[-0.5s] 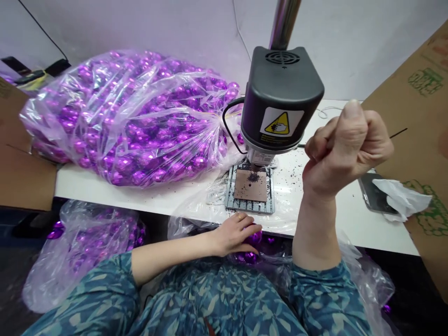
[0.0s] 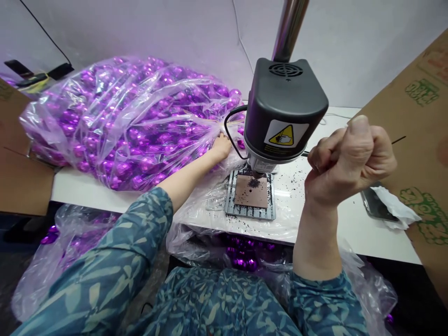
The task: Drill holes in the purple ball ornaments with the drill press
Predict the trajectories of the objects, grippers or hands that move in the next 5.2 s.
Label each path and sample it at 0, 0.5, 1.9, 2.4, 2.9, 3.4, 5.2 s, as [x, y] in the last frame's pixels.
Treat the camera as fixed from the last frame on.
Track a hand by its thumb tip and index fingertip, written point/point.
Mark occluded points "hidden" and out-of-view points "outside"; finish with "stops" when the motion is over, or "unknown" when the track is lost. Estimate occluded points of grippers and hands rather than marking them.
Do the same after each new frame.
drill press feed lever: [306, 154] [306, 155] [307, 161] [306, 160] [301, 163] [299, 167] [306, 155]
right hand: [364, 119]/[337, 161] [364, 124]/[337, 162] [366, 134]/[328, 161] [356, 146]/[334, 177] [332, 175]/[321, 196] [311, 185]/[314, 207] [355, 134]/[336, 174]

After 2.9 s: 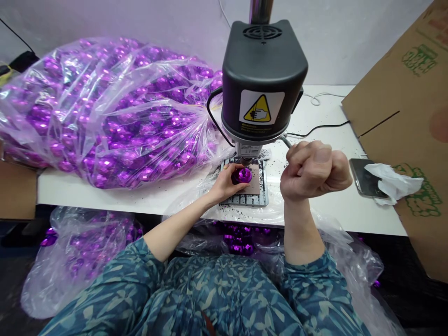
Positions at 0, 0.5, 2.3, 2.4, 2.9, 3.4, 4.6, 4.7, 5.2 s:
drill press feed lever: [286, 142] [284, 147] [288, 131] [288, 132] [286, 137] [287, 139] [286, 142] [286, 142] [285, 146]
purple ball ornament: hidden hidden hidden [208, 144] [227, 175] [238, 172] [244, 175] stops
right hand: [316, 152]/[308, 176] [296, 165]/[301, 188] [338, 99]/[321, 150] [339, 98]/[321, 148] [339, 103]/[319, 148] [335, 110]/[318, 150] [323, 140]/[314, 173] [319, 146]/[313, 175] [302, 164]/[303, 186]

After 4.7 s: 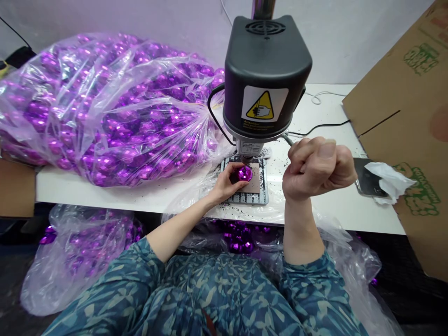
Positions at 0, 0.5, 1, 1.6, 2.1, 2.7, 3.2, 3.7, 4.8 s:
drill press feed lever: [288, 140] [287, 144] [288, 136] [289, 132] [290, 129] [291, 131] [288, 133] stops
purple ball ornament: hidden hidden hidden hidden hidden [216, 135] [222, 162] [225, 160] [244, 173]
left hand: [249, 182]/[243, 167] [249, 182]/[243, 167] [249, 180]/[240, 165] [229, 195]/[236, 194] unknown
right hand: [322, 143]/[315, 174] [304, 162]/[304, 184] [330, 111]/[316, 152] [350, 71]/[326, 127] [349, 79]/[326, 134] [349, 87]/[325, 138] [349, 87]/[327, 140] [348, 96]/[324, 143] [344, 106]/[321, 147]

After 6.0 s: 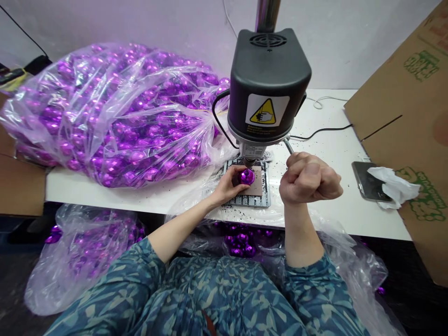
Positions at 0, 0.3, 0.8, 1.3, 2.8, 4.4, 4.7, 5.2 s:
drill press feed lever: [288, 147] [289, 142] [289, 139] [282, 148] [293, 135] [293, 138] stops
purple ball ornament: [247, 177] [247, 176] [247, 245] hidden hidden hidden hidden hidden
left hand: [250, 186]/[245, 170] [251, 185]/[245, 170] [238, 250]/[248, 249] [214, 245]/[218, 245] unknown
right hand: [305, 164]/[308, 187] [317, 144]/[313, 177] [343, 94]/[324, 139] [338, 123]/[305, 122] [333, 122]/[325, 163] [325, 134]/[322, 171] [324, 136]/[316, 170] [327, 133]/[317, 169]

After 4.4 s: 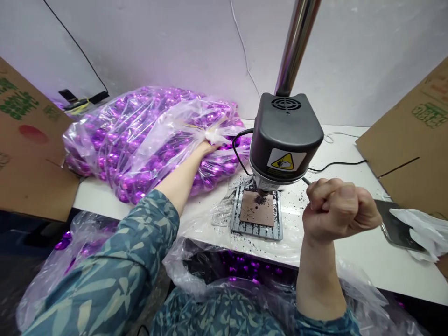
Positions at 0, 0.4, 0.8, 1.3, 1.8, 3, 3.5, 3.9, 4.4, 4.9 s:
purple ball ornament: hidden hidden hidden [232, 167] [236, 194] [256, 203] stops
right hand: [337, 184]/[336, 215] [336, 185]/[330, 213] [338, 184]/[331, 212] [339, 184]/[331, 212] [340, 185]/[333, 212] [343, 189]/[335, 212] [341, 184]/[331, 211] [350, 149]/[337, 176] [357, 144]/[339, 164] [335, 188]/[330, 216]

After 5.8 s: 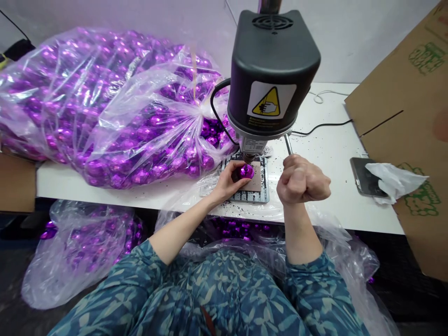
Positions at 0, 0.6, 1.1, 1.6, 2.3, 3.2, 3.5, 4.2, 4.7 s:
drill press feed lever: [288, 146] [291, 134] [292, 131] [295, 131] [294, 133] [295, 133] [295, 133] [293, 136] [291, 140]
purple ball ornament: [246, 172] [238, 230] hidden hidden hidden hidden hidden hidden hidden
purple ball ornament: hidden hidden hidden [214, 137] [225, 165] [240, 167] [243, 170] stops
left hand: [251, 179]/[245, 165] [241, 247]/[243, 232] [218, 142]/[223, 139] [214, 138]/[214, 128] [221, 153]/[231, 158] [243, 172]/[240, 160] [246, 179]/[243, 163] stops
right hand: [293, 166]/[300, 188] [349, 90]/[329, 135] [353, 87]/[330, 140] [352, 94]/[330, 142] [352, 102]/[329, 146] [348, 107]/[325, 155] [351, 106]/[325, 153] [332, 128]/[322, 164] [310, 158]/[309, 181]

